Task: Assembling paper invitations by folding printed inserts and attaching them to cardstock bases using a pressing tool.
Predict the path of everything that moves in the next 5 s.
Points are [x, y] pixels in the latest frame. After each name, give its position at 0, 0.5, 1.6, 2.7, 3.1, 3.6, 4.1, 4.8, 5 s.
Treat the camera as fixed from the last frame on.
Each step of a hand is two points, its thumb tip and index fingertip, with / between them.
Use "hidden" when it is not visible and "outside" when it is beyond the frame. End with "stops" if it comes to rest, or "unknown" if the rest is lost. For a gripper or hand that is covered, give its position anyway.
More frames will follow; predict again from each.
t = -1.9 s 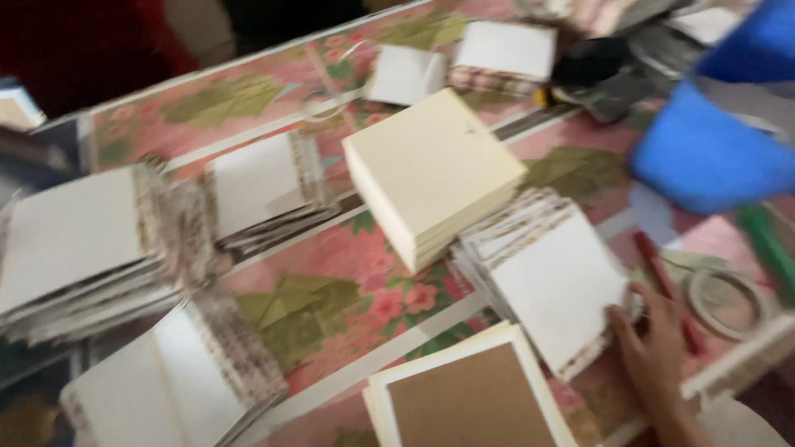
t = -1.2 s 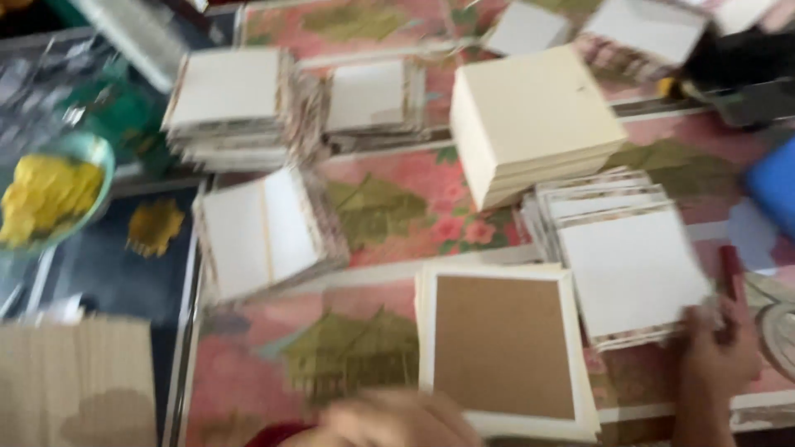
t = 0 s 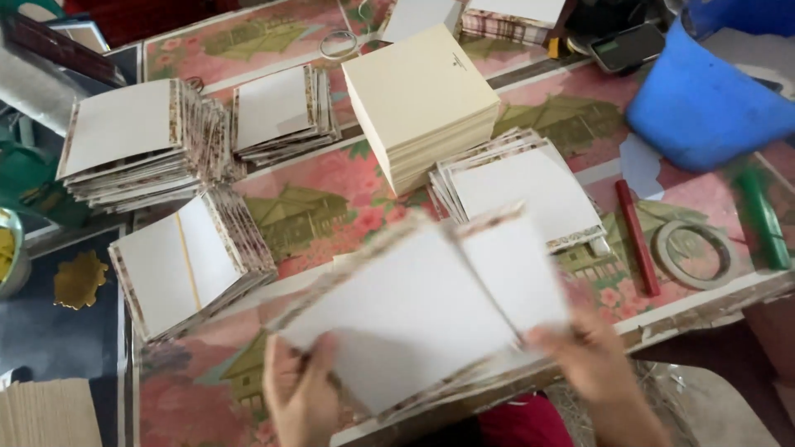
floral printed sheet with white back: [391, 317] [367, 372] [448, 367] [478, 369] [480, 368] [534, 354] [341, 277] [358, 343] [405, 356]
white-backed sheet with floral edges: [515, 273] [521, 184] stops
small white-handled blade: [600, 246] hidden [673, 293] [422, 365] [413, 375] [448, 434] hidden hidden hidden
left hand: [328, 340]/[304, 313] [301, 368]/[298, 340] [385, 374]/[364, 356] [417, 395]/[396, 339] [413, 390]/[395, 355] [443, 435]/[455, 410] [296, 346]/[304, 339] [312, 347]/[307, 345] [343, 366]/[327, 343]
right hand: [545, 330]/[540, 308] [618, 241]/[611, 220] [669, 304]/[653, 284] [431, 386]/[419, 334] [436, 391]/[412, 351] [453, 443]/outside [734, 329]/[736, 321] [672, 316]/[667, 308] [589, 330]/[569, 293]

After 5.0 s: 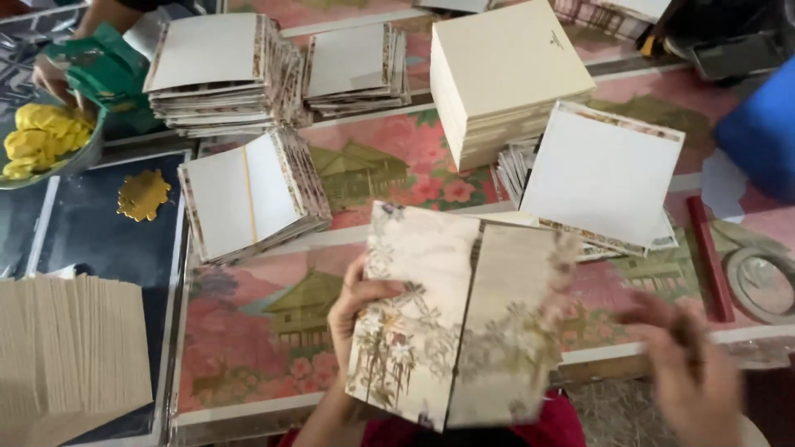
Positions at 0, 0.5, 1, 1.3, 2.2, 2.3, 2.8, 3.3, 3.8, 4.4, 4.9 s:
floral printed sheet with white back: [462, 320] [490, 325] [505, 333] [542, 343] [701, 177] [720, 160] [599, 314] [510, 343] [477, 315] [471, 303] [471, 302]
cream cardstock base with brown inner panel: [470, 290] [470, 290] [470, 290] [470, 290] [470, 290] [470, 290] [460, 298] [461, 312] [470, 289] stops
small white-handled blade: hidden [599, 329] [616, 324] [667, 328] [750, 255] [746, 260] [712, 251] [620, 316] [572, 286] stops
left hand: [409, 315]/[396, 290] [415, 314]/[407, 268] [443, 295]/[426, 239] [426, 305]/[432, 278] [464, 366]/[463, 318] [467, 366]/[465, 318] [472, 382]/[462, 327] [429, 349]/[413, 303] [412, 306]/[401, 267] [405, 298]/[377, 256] [404, 297]/[380, 256]
right hand: [652, 333]/[636, 293] [563, 324]/[564, 313] [572, 317]/[571, 315] [614, 315]/[618, 322] outside/[778, 233] [757, 229]/[760, 233] [671, 264]/[673, 240] [577, 316]/[585, 285] [533, 281]/[534, 257] [533, 274]/[535, 252] [529, 276]/[531, 258]

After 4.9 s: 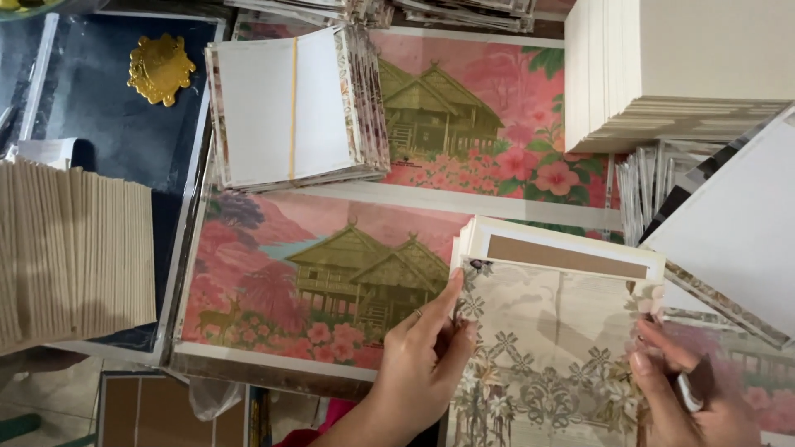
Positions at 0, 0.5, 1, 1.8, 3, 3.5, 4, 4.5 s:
floral printed sheet with white back: [555, 366] [554, 367] [554, 367] [552, 368] [570, 375] [580, 385] [583, 381] [565, 372]
red pressing stick: outside outside outside hidden outside [761, 316] [659, 301] outside
left hand: [469, 331]/[454, 271] [467, 330]/[453, 270] [466, 330]/[451, 268] [471, 331]/[471, 279] [550, 441]/[598, 398] outside/[588, 418] outside/[583, 436] [549, 445]/[565, 417]
right hand: [639, 352]/[646, 324] [648, 352]/[641, 324] [641, 355]/[631, 324] [642, 347]/[636, 322] outside unknown

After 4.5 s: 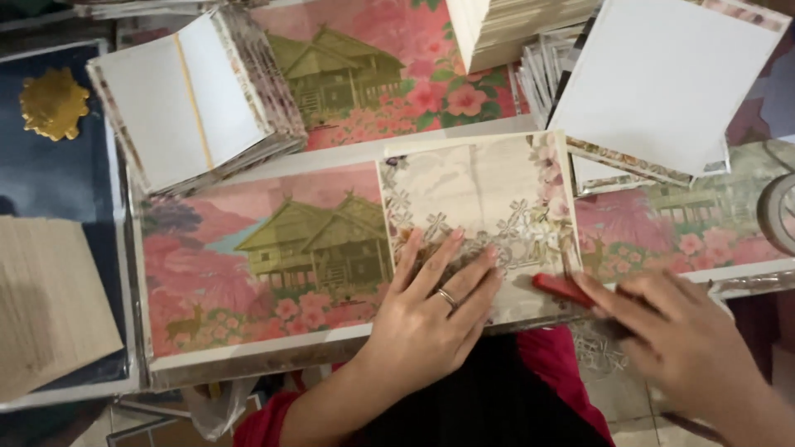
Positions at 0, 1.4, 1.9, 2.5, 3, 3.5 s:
floral printed sheet with white back: [482, 233] [454, 243] [469, 246] [464, 239] [464, 235] [491, 232]
red pressing stick: [596, 300] [451, 376] [522, 201] [493, 184] [523, 173] [514, 250]
small white-handled blade: hidden hidden [517, 148] [496, 138] hidden hidden
left hand: [493, 309]/[501, 280] [366, 308]/[349, 255] [455, 276]/[428, 220] [465, 268]/[453, 217] [469, 271]/[467, 225] [430, 257]/[415, 192]
right hand: [628, 323]/[586, 272] [485, 367]/[439, 344] [484, 171]/[480, 162] [456, 175]/[475, 172] [515, 183]/[508, 152] [504, 262]/[484, 252]

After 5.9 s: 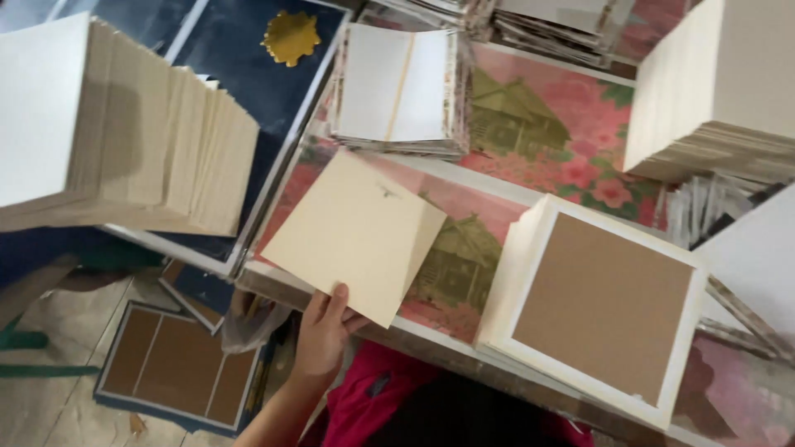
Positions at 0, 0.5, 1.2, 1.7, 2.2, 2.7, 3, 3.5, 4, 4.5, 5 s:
floral printed sheet with white back: hidden [585, 323] [581, 319] [583, 304] [592, 308] [610, 311] [601, 304] [594, 299] [600, 297] [589, 286] [583, 301]
cream cardstock base with brown inner panel: [355, 236] [579, 322] [575, 318] [575, 303] [581, 306] [596, 308] [590, 301] [582, 296] [585, 296] [583, 289] [583, 304]
small white-handled blade: hidden hidden [707, 363] [703, 369] [707, 385] stops
left hand: [342, 288]/[346, 269] [511, 346]/[536, 324] [556, 431]/[585, 399] outside/[634, 417] [606, 426]/[625, 422] [648, 439]/[632, 425] [651, 432]/[630, 419] [619, 404]/[621, 397] [602, 416]/[634, 371] [596, 371]/[612, 357] [617, 387]/[580, 380]

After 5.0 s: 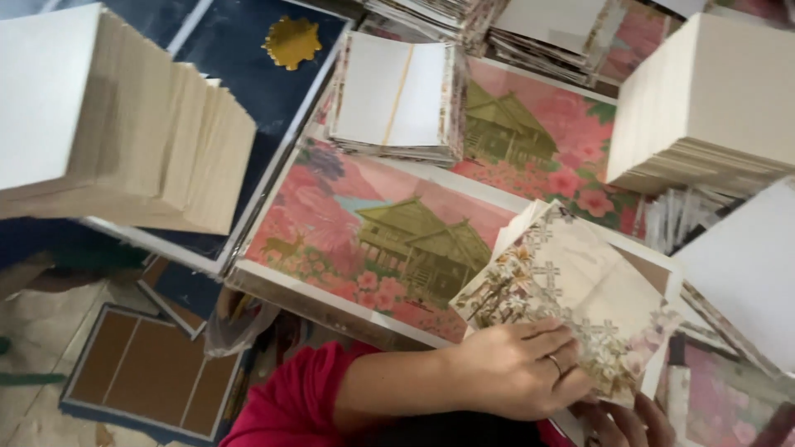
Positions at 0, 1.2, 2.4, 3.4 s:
floral printed sheet with white back: [565, 304] [590, 319] [539, 262] [458, 169]
cream cardstock base with brown inner panel: [565, 308] [584, 328] [592, 314] [559, 322]
left hand: [597, 382]/[563, 378] [594, 412]/[610, 357] [428, 302]/[478, 275] [347, 258]/[338, 231]
right hand: [587, 411]/[591, 408] outside [502, 367]/[530, 297] [513, 387]/[497, 331]

